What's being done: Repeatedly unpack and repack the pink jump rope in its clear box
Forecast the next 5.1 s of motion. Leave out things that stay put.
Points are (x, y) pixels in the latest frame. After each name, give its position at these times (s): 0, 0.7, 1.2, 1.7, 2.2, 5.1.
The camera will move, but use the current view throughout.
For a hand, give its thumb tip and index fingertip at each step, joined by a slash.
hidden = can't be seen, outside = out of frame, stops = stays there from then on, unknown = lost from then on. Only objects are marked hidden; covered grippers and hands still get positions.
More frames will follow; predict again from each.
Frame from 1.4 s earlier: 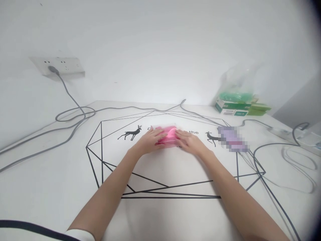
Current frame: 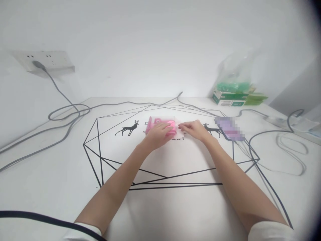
left hand: (172, 133)/(174, 131) (175, 140)/(178, 139) (173, 139)/(177, 138) (172, 138)/(178, 138) (172, 139)/(178, 138) (167, 135)/(171, 132)
right hand: (181, 127)/(178, 130) (178, 122)/(175, 126) (179, 128)/(175, 121) (177, 136)/(174, 122) (182, 131)/(176, 124) (172, 138)/(169, 123)

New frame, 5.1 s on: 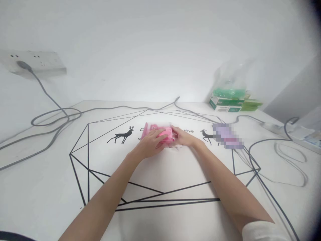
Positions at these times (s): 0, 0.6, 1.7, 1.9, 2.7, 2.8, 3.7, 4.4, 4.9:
left hand: (164, 143)/(169, 139) (163, 143)/(168, 138) (184, 160)/(181, 149) (189, 161)/(183, 149) stops

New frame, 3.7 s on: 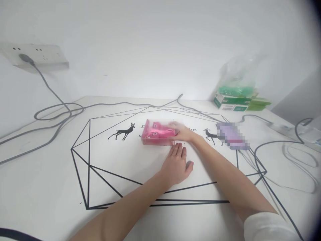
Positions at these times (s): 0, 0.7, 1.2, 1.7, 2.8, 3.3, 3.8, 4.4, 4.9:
pink jump rope: (161, 133) (162, 132) (166, 132) (171, 132) (178, 133) (177, 133) (180, 133) (182, 133) (183, 133)
right hand: (169, 140)/(163, 127) (170, 143)/(164, 130) (174, 140)/(168, 134) (177, 141)/(171, 132) (183, 141)/(180, 132) (181, 142)/(178, 130) (185, 140)/(181, 130) unknown

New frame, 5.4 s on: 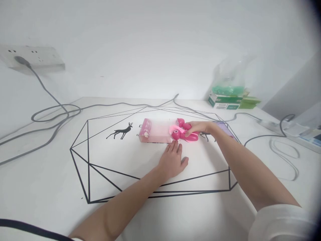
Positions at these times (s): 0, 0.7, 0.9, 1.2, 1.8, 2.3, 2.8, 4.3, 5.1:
pink jump rope: (183, 131) (196, 126) (189, 124) (176, 125) (171, 131) (169, 132) (169, 134) (176, 130) (183, 132)
left hand: (186, 158)/(181, 145) (188, 155)/(192, 150) (173, 128)/(171, 121) (176, 122)/(165, 107) (163, 123)/(164, 111) (161, 124)/(163, 107) (160, 125)/(165, 109) (171, 126)/(167, 111) (184, 126)/(183, 116)
right hand: (185, 137)/(185, 132) (198, 131)/(196, 127) (192, 132)/(189, 126) (180, 133)/(176, 126) (172, 138)/(170, 138) (174, 143)/(166, 139) (176, 147)/(166, 139) (178, 144)/(173, 140) (190, 141)/(183, 137)

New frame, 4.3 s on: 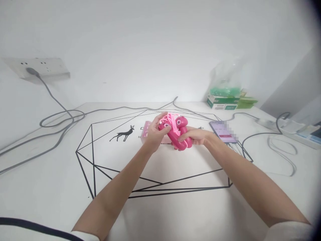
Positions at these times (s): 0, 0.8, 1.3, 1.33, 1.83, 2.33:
pink jump rope: (176, 131) (182, 132) (179, 127) (178, 127) (171, 123) (176, 126)
left hand: (171, 127)/(167, 113) (183, 126)/(182, 117) (176, 119)/(173, 117) (175, 119)/(172, 116) (167, 115)/(164, 113) (174, 118)/(170, 115)
right hand: (178, 143)/(173, 140) (189, 140)/(182, 137) (185, 132)/(176, 127) (184, 131)/(176, 125) (177, 116)/(177, 115) (185, 116)/(186, 118)

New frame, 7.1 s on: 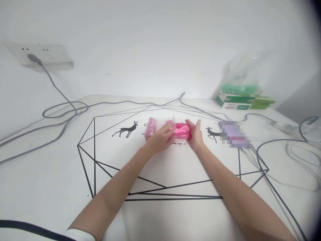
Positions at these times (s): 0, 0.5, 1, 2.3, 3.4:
pink jump rope: (177, 131) (171, 130) (168, 130) (164, 129) (164, 129)
right hand: (199, 120)/(185, 119) (195, 118)/(182, 118) (188, 116)/(176, 119) (195, 114)/(178, 121) (178, 123)/(176, 119)

